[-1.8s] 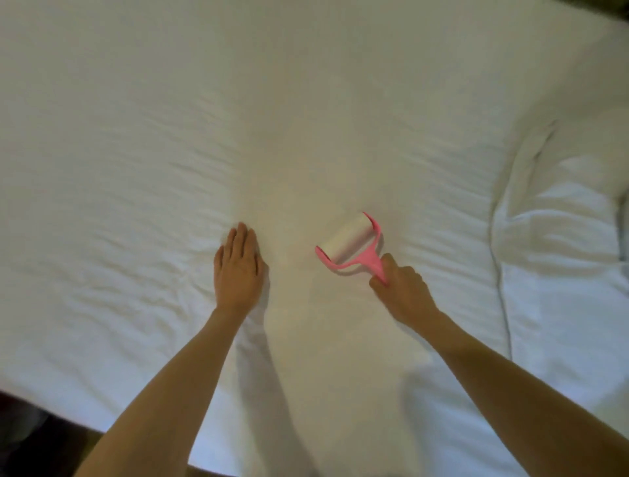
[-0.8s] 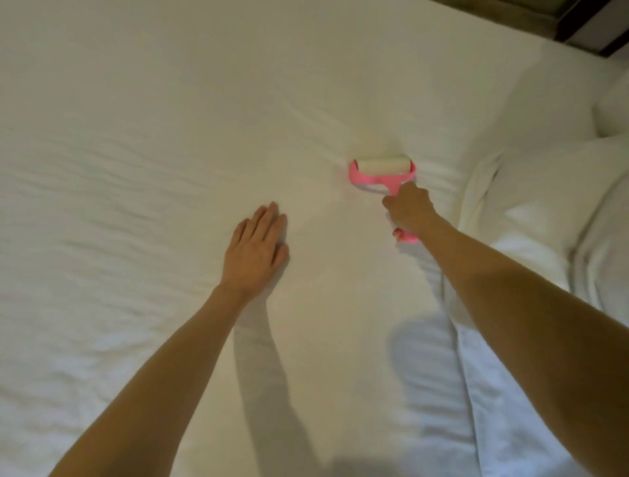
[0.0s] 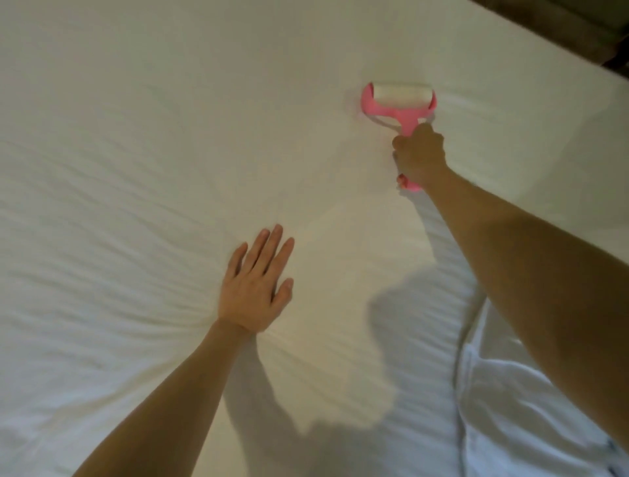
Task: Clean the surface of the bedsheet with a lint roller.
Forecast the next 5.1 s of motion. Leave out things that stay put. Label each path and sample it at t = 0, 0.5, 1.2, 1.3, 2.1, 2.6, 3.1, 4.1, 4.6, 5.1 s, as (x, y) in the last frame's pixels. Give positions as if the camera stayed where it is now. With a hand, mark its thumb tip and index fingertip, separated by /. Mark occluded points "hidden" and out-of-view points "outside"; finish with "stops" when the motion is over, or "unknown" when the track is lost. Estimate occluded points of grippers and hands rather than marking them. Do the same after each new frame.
pink lint roller: (401, 107) (409, 238) (393, 276) (385, 233) (363, 75) (382, 221) (427, 313) (471, 48) (465, 115) (486, 169)
left hand: (285, 277)/(285, 238) (286, 277)/(284, 238) (286, 279)/(286, 239) (286, 279)/(286, 239) (285, 276)/(285, 237) (285, 277)/(284, 238) (294, 279)/(294, 244) (360, 229)/(370, 190) stops
right hand: (403, 142)/(403, 142) (404, 277)/(416, 278) (393, 303)/(405, 294) (389, 261)/(402, 255) (364, 101)/(379, 94) (382, 254)/(396, 245) (431, 351)/(435, 347) (473, 67)/(483, 67) (463, 141)/(469, 144) (486, 198)/(490, 206)

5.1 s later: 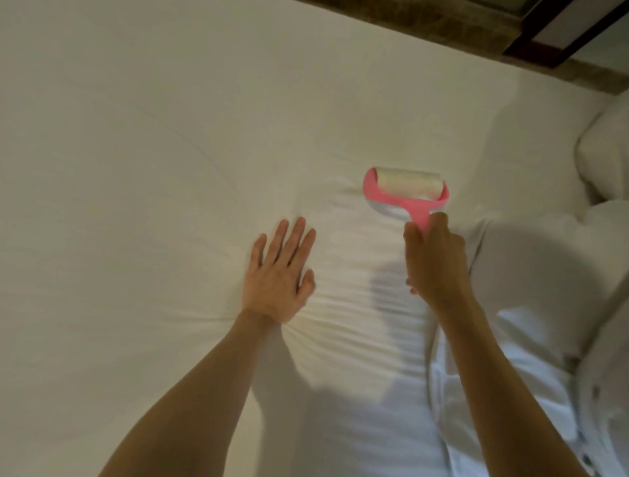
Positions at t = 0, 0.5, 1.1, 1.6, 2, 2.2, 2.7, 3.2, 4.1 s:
pink lint roller: (409, 195) (416, 111) (412, 61) (409, 200) (402, 306) (308, 357) (236, 256) (202, 93) (243, 249)
left hand: (306, 271)/(306, 230) (306, 270)/(306, 230) (306, 271)/(307, 230) (306, 271)/(307, 232) (260, 326)/(255, 288) (200, 387)/(198, 338) (52, 345)/(32, 308) (67, 335)/(35, 300) (59, 336)/(28, 299)
right hand: (414, 224)/(422, 228) (420, 134)/(417, 136) (416, 82)/(424, 75) (406, 227)/(416, 226) (398, 340)/(412, 328) (314, 396)/(328, 383) (243, 285)/(265, 274) (208, 120)/(223, 113) (249, 285)/(268, 270)

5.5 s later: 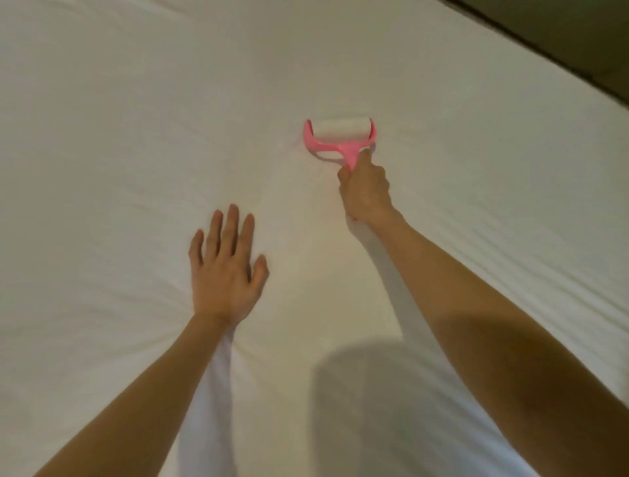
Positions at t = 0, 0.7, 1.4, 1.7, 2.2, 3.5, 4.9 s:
pink lint roller: (343, 141) (329, 81) (380, 236) (408, 233) (432, 164) (438, 132) (542, 80)
left hand: (259, 257)/(244, 219) (258, 256)/(244, 219) (258, 255)/(245, 221) (314, 246)/(307, 223) (346, 184)/(336, 149) (342, 183)/(330, 153) (438, 170)/(439, 141)
right hand: (346, 167)/(361, 155) (334, 107)/(351, 89) (387, 271)/(398, 258) (417, 268)/(428, 258) (438, 189)/(449, 184) (446, 158)/(455, 151) (545, 96)/(540, 104)

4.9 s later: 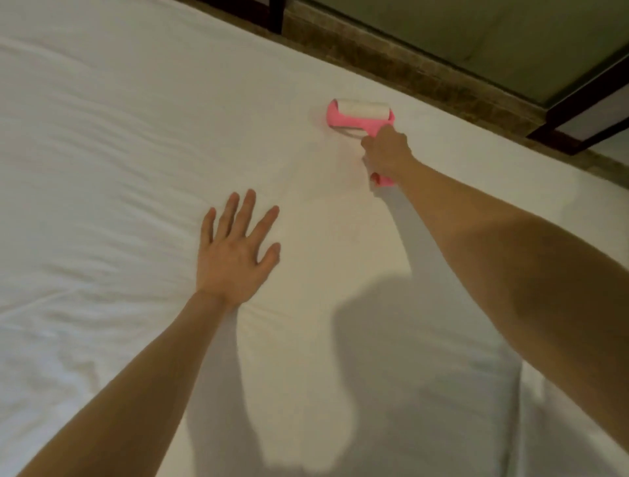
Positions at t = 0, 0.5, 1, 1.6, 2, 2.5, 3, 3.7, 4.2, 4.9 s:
pink lint roller: (363, 119) (361, 104) (394, 223) (293, 151) (240, 62) (271, 111) (344, 221) (391, 172) (369, 97) (403, 232)
left hand: (274, 244)/(271, 208) (272, 243)/(271, 207) (271, 245)/(269, 208) (269, 244)/(240, 201) (269, 244)/(240, 202) (265, 243)/(238, 202) (266, 242)/(239, 202) (268, 242)/(241, 202) (267, 243)/(242, 203) (266, 246)/(247, 205)
right hand: (369, 138)/(371, 142) (368, 127)/(374, 126) (404, 249)/(411, 249) (307, 173)/(316, 167) (254, 79)/(257, 83) (287, 134)/(295, 119) (359, 242)/(368, 238) (403, 196)/(407, 200) (375, 117)/(377, 123) (413, 251)/(418, 265)

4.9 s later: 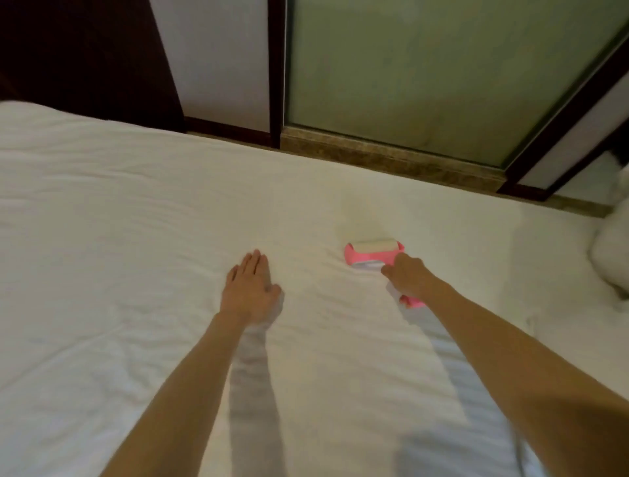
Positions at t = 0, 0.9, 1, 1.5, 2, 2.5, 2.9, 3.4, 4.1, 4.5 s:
pink lint roller: (376, 255) outside hidden hidden hidden outside outside (83, 272) (161, 143) (152, 164)
left hand: (277, 281)/(261, 253) outside unknown
right hand: (387, 268)/(394, 278) outside unknown

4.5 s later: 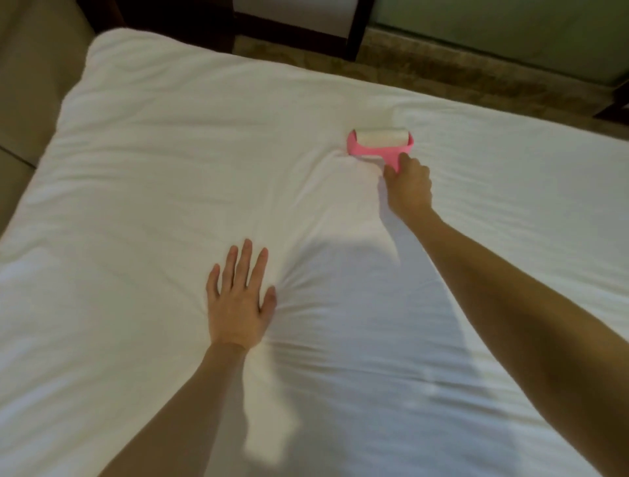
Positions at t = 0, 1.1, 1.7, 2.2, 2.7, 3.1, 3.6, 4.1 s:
pink lint roller: (382, 147) (435, 160) (434, 146) (451, 240) (372, 268) (291, 148) (277, 125) (362, 255)
right hand: (394, 164)/(399, 168) (448, 177)/(450, 178) (445, 165)/(444, 171) (467, 265)/(466, 268) (393, 294)/(392, 281) (306, 162)/(313, 159) (297, 144)/(301, 145) (382, 285)/(380, 273)

